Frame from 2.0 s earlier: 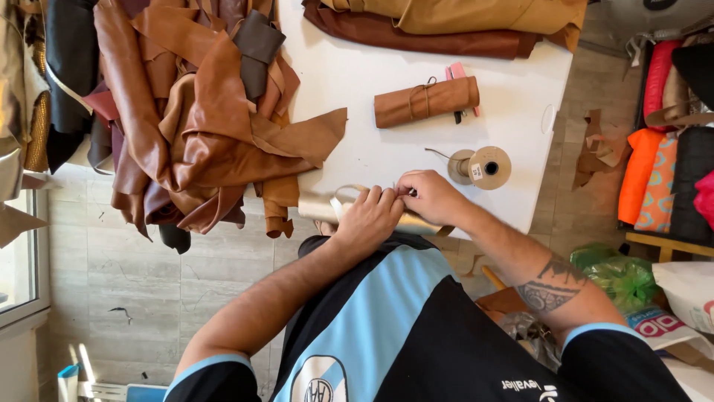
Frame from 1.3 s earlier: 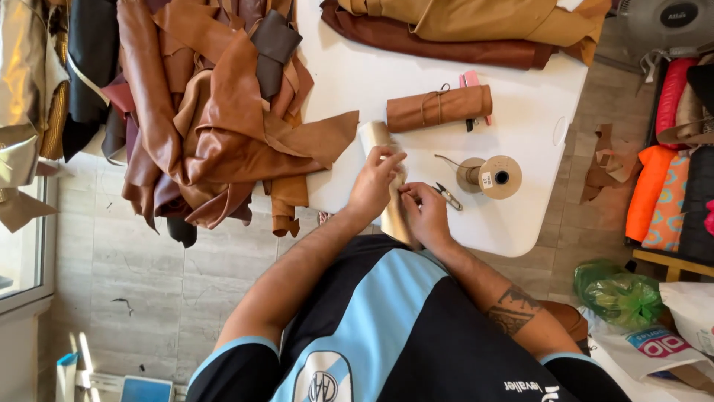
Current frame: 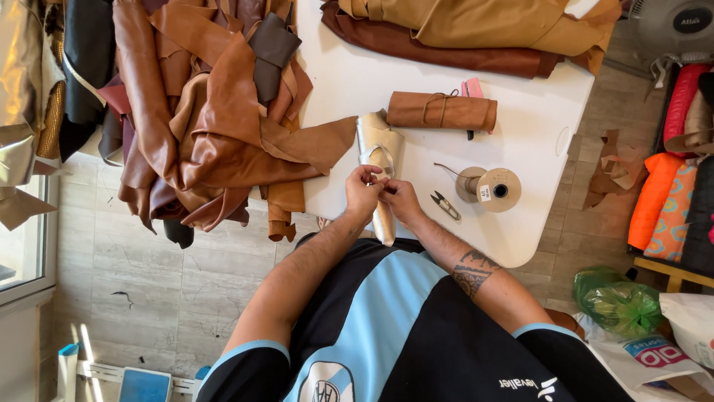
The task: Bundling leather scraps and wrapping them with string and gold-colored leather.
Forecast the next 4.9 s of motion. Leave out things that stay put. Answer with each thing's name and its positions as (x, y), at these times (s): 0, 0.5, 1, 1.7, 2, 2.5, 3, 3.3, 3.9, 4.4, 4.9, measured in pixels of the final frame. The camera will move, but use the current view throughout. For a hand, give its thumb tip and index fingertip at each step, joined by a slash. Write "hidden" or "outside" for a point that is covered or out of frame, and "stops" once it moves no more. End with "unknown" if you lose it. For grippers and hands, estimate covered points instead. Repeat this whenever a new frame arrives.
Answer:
short piece of brown string: (379, 182) (379, 186) (377, 195) (383, 186) (389, 188) (378, 196) (381, 189) (384, 189) (384, 194) (384, 194) (391, 196)
left hand: (383, 184)/(380, 172) (377, 196)/(378, 179) (376, 201)/(371, 188) (379, 196)/(376, 184) (371, 194)/(371, 187) (379, 194)/(371, 192) (383, 199)/(382, 186) (383, 194)/(382, 187) (382, 198)/(380, 190) (383, 198)/(380, 190) (375, 207)/(373, 199)
right hand: (374, 189)/(373, 188) (378, 186)/(375, 187) (377, 202)/(375, 193) (387, 185)/(383, 182) (408, 179)/(406, 178) (376, 198)/(375, 196) (381, 190)/(380, 185) (384, 190)/(385, 187) (386, 193)/(382, 195) (387, 199)/(382, 197) (401, 189)/(406, 189)

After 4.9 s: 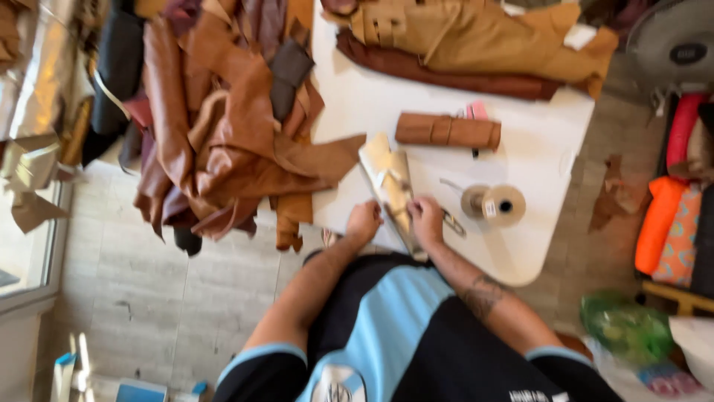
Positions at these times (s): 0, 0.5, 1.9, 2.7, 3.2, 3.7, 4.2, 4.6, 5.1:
gold leather roll: (392, 190) (383, 155) (446, 86) stops
large glossy brown leather piece: (229, 134) (229, 134) (229, 134) (211, 128) (92, 107) (99, 91) (239, 69) (192, 9) (140, 12)
left hand: (381, 220)/(379, 213) (384, 222)/(379, 192) (257, 161)/(225, 125) (172, 143)/(161, 141) (26, 103)/(23, 84) outside unknown
right hand: (407, 203)/(412, 203) (397, 195)/(411, 159) (365, 218)/(362, 209) (305, 208)/(304, 198) (243, 162)/(248, 118) (295, 161)/(292, 147) (363, 165)/(358, 155) (325, 144)/(333, 98) (350, 161)/(340, 147)

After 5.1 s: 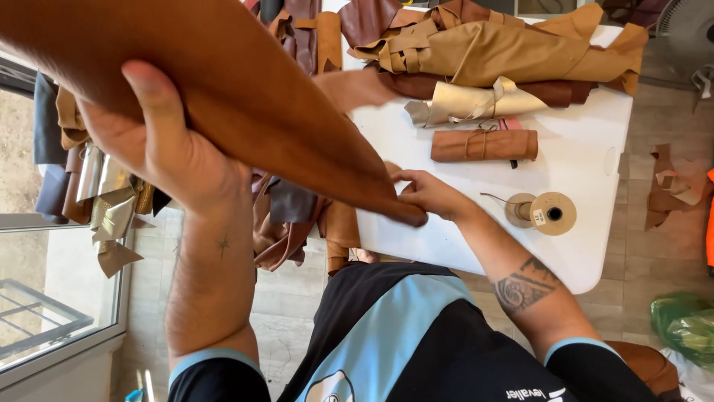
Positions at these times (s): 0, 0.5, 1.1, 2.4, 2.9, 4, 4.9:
large glossy brown leather piece: (234, 95) (313, 100) (445, 114) (367, 156) (375, 167) (371, 179) (406, 187)
left hand: (140, 74)/(90, 38) (303, 136)/(296, 109) (353, 184)/(378, 186) (324, 212)/(326, 202) (291, 191)/(289, 190) (302, 164)/(285, 177) (403, 223)/(405, 179)
right hand: (401, 189)/(390, 177) (439, 126)/(409, 100) (553, 35)/(499, 31) (489, 133)/(488, 138) (493, 134)/(509, 142) (467, 169)/(490, 170) (403, 206)/(403, 191)

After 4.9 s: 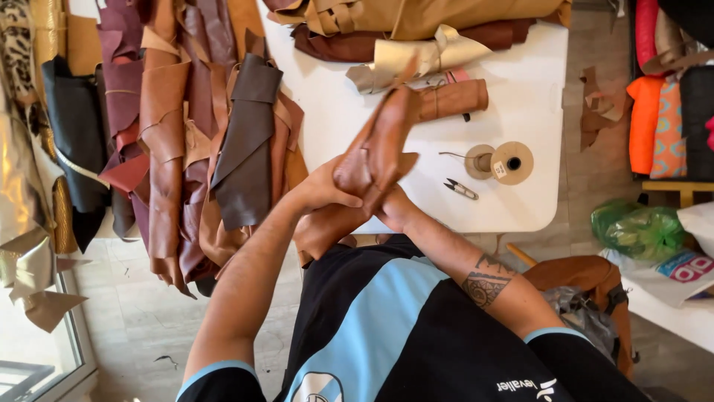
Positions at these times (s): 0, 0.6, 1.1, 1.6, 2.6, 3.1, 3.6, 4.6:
large glossy brown leather piece: (363, 168) (380, 176) (379, 173) (390, 169) (383, 173) stops
spool of brown string: (501, 162) (501, 162) (501, 162) (506, 165) (517, 176) (529, 136) (509, 152) (526, 149)
left hand: (367, 204)/(359, 154) (373, 213)/(381, 191) (383, 187)/(370, 164) (421, 171)/(418, 138) (440, 147)/(459, 128) (444, 191)/(438, 204) (440, 178)/(463, 184) (410, 172)/(402, 181)
right hand: (363, 184)/(359, 167) (426, 138)/(428, 127) (445, 188)/(446, 188) (515, 182)/(516, 145) (564, 182)/(564, 132) (557, 168)/(585, 123) (545, 174)/(564, 128) (536, 160)/(545, 125)

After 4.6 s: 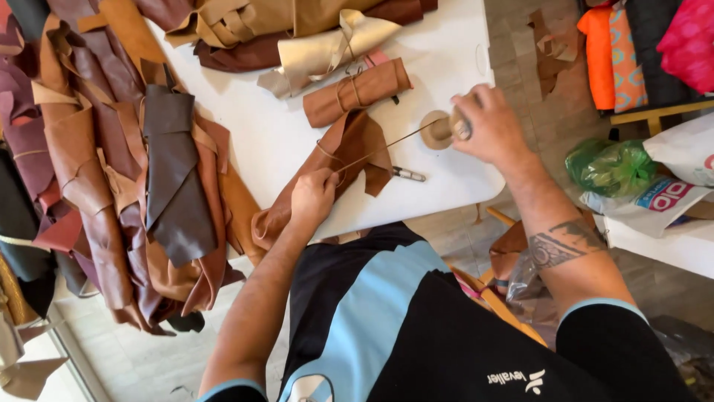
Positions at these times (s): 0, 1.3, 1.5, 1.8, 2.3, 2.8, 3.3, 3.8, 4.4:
large glossy brown leather piece: (321, 173) (321, 173) (321, 173) (321, 173) (321, 173) (321, 173) (321, 173) (317, 177) (319, 194)
spool of brown string: (448, 126) (428, 136) stops
small thread snips: (407, 174) (399, 179) (393, 170) (389, 170) (409, 162) stops
cut length of brown string: hidden hidden hidden (333, 163) (326, 149) (319, 193) (319, 195) (323, 196) (297, 172)
left hand: (337, 176)/(334, 186) (383, 160)/(381, 158) (385, 163)/(382, 163) (385, 163)/(382, 163) (322, 151)/(323, 149) (222, 131)/(225, 130) (273, 137)/(249, 124) (307, 197)/(304, 174) (316, 206)/(320, 187)
right hand: (456, 138)/(454, 101) (401, 159)/(387, 172) (389, 153)/(383, 166) (386, 151)/(384, 168) (340, 199)/(343, 174) (393, 227)/(394, 237) (360, 224)/(361, 219) (341, 208)/(344, 207) (357, 245)/(355, 240)

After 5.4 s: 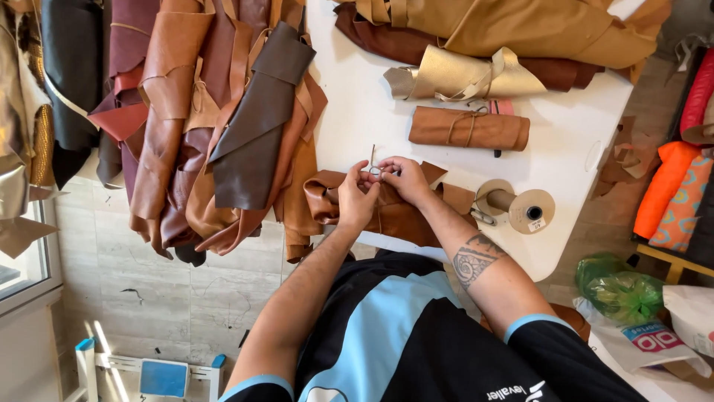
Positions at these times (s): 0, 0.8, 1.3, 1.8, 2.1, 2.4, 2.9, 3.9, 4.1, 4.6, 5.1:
large glossy brown leather piece: (388, 208) (388, 208) (388, 208) (393, 213) (390, 207) (399, 191) (374, 181) stops
cut length of brown string: (374, 171) (388, 181) (379, 185) (382, 203) (383, 194) (388, 194) (376, 177) (369, 182) (375, 171) (383, 176) (377, 183)
left hand: (376, 187)/(368, 163) (387, 186)/(388, 172) (389, 204)/(384, 198) (380, 209)/(378, 207) (379, 196)/(378, 197) (376, 193)/(380, 192) (358, 187)/(363, 185) (369, 174)/(364, 178) (371, 176)/(371, 166) (379, 184)/(381, 177) (375, 182)/(375, 179)
right hand: (381, 176)/(379, 172) (381, 195)/(381, 190) (385, 193)/(382, 189) (384, 205)/(379, 203) (397, 195)/(387, 196) (398, 205)/(392, 199) (389, 173)/(386, 173) (365, 194)/(366, 192) (374, 172)/(377, 193) (378, 176)/(384, 167) (378, 188)/(377, 180)

